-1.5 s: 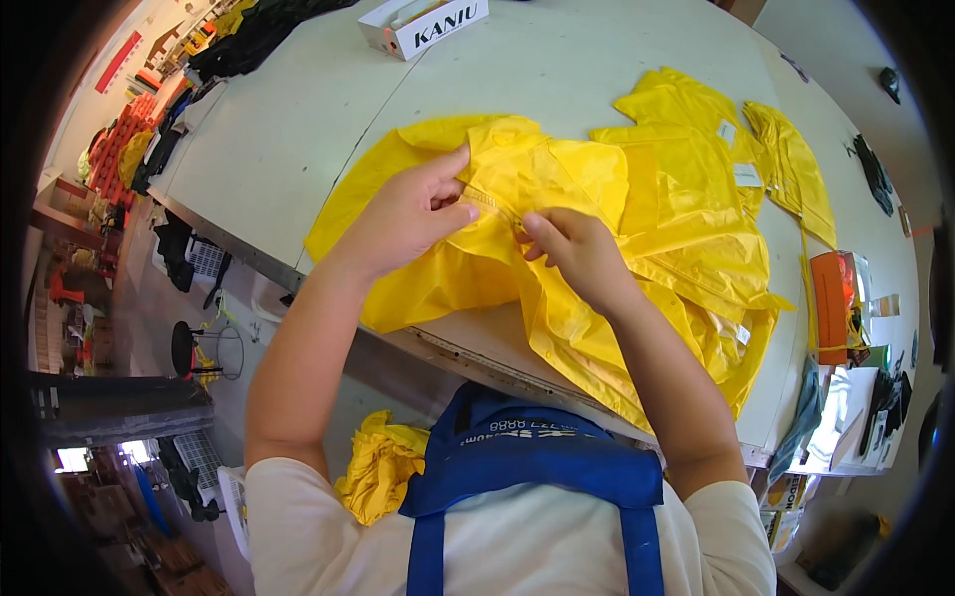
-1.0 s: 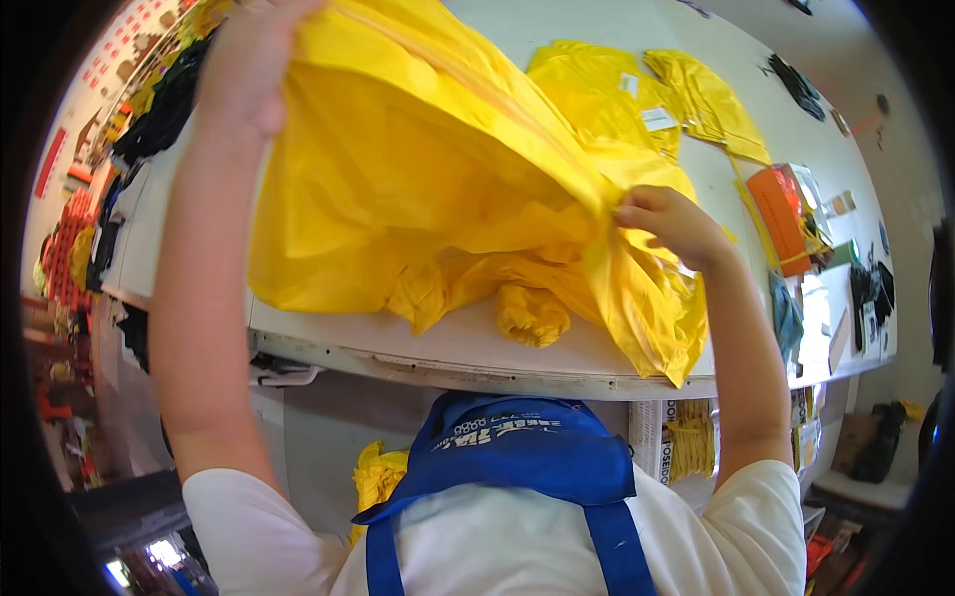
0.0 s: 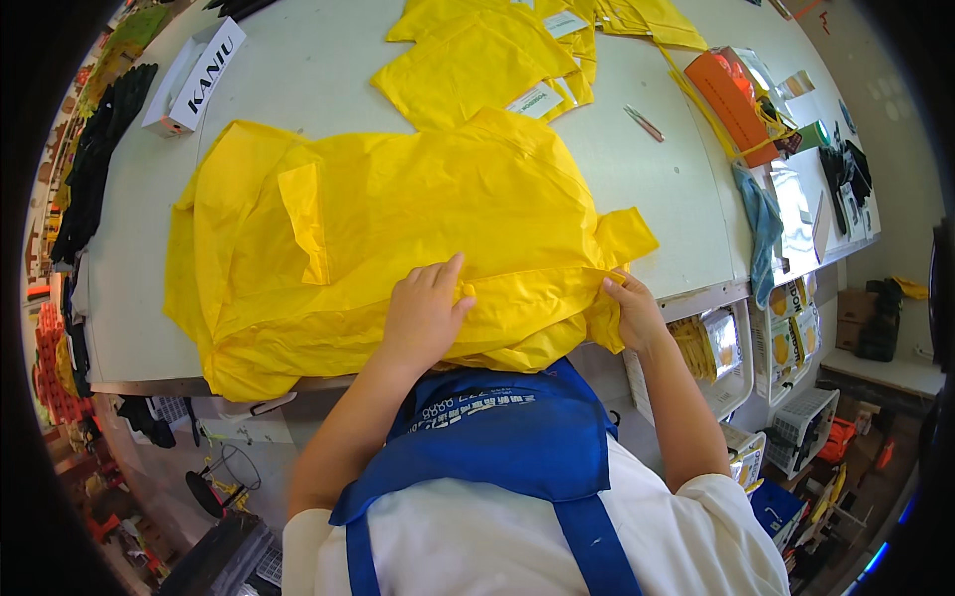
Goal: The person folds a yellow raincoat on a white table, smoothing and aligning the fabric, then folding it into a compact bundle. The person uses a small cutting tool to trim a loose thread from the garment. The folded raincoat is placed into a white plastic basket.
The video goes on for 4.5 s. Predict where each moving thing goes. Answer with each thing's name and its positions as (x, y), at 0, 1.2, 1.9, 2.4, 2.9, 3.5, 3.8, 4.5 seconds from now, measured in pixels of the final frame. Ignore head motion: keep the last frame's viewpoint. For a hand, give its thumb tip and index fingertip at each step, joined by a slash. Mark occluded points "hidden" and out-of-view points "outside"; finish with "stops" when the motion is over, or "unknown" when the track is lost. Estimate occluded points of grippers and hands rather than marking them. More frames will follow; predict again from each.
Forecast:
yellow raincoat: (395, 246) (407, 255) (398, 245) (392, 240) (358, 257) (303, 292) (317, 273) (280, 282)
left hand: (460, 300)/(457, 265) (474, 295)/(465, 293) (373, 322)/(366, 314) (393, 321)/(387, 320) (353, 346)/(333, 336) (313, 398)/(299, 390) (324, 314)/(306, 309) (283, 352)/(277, 345)
right hand: (606, 279)/(595, 271) (600, 270)/(595, 261) (503, 263)/(502, 242) (489, 280)/(493, 269) (494, 271)/(501, 262) (330, 391)/(318, 385) (346, 392)/(336, 388) (299, 342)/(295, 334)

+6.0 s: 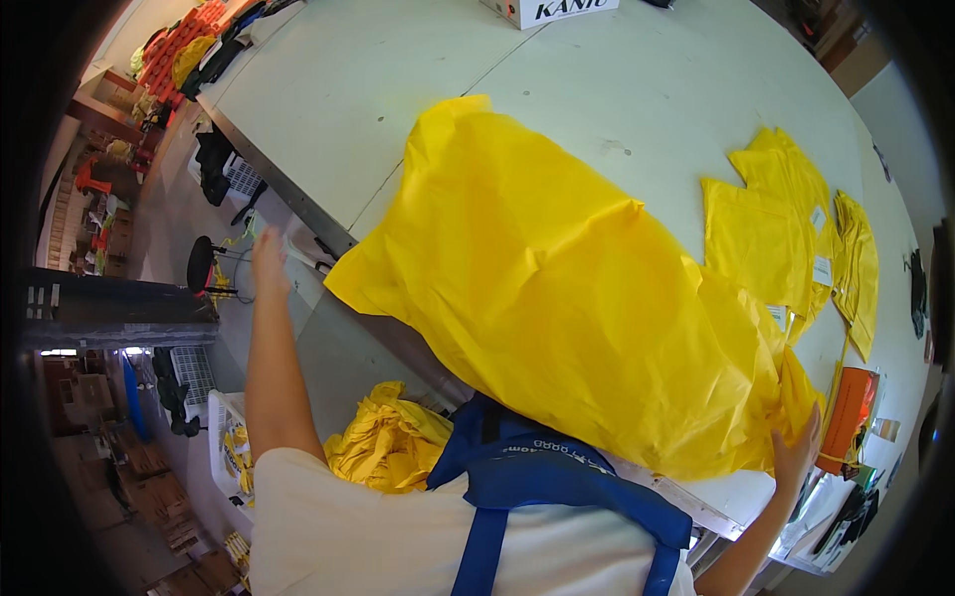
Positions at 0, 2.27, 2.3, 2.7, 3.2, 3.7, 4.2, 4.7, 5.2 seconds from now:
yellow raincoat: (560, 291) hidden hidden (675, 232) (653, 277) (680, 295) (670, 298) (645, 283) (626, 283)
left hand: (283, 236)/(278, 231) outside outside (288, 135)/(291, 136) (672, 470)/(702, 452) (658, 472)/(659, 449) (635, 475)/(642, 457) (525, 320)/(518, 305) (623, 356)/(635, 352)

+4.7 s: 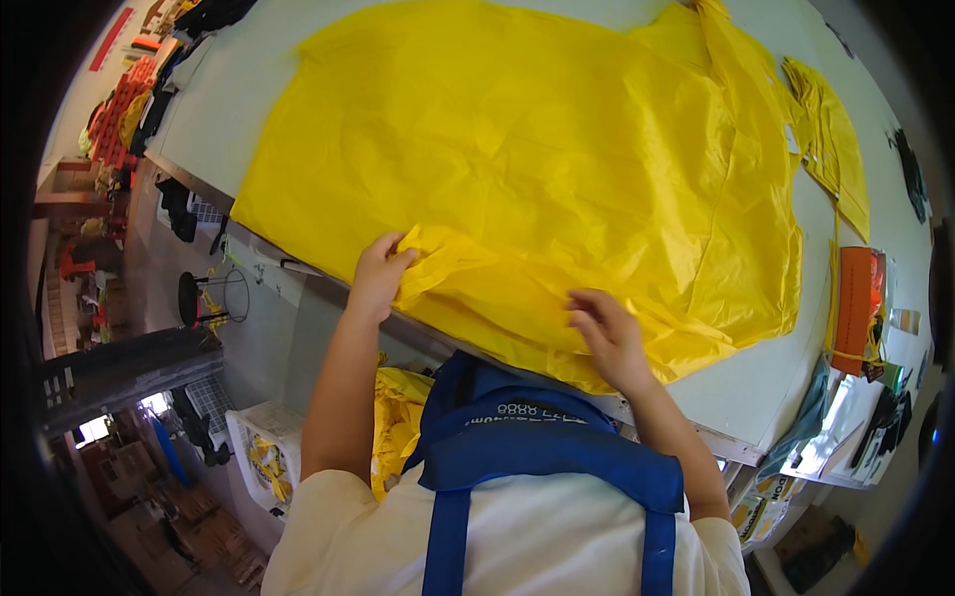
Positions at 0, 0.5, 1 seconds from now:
yellow raincoat: (530, 179) (466, 176) (596, 184)
left hand: (417, 251)/(413, 239) (466, 253)/(489, 247) (559, 248)/(582, 235)
right hand: (585, 312)/(580, 296) (614, 244)/(573, 221) (757, 284)/(752, 277)

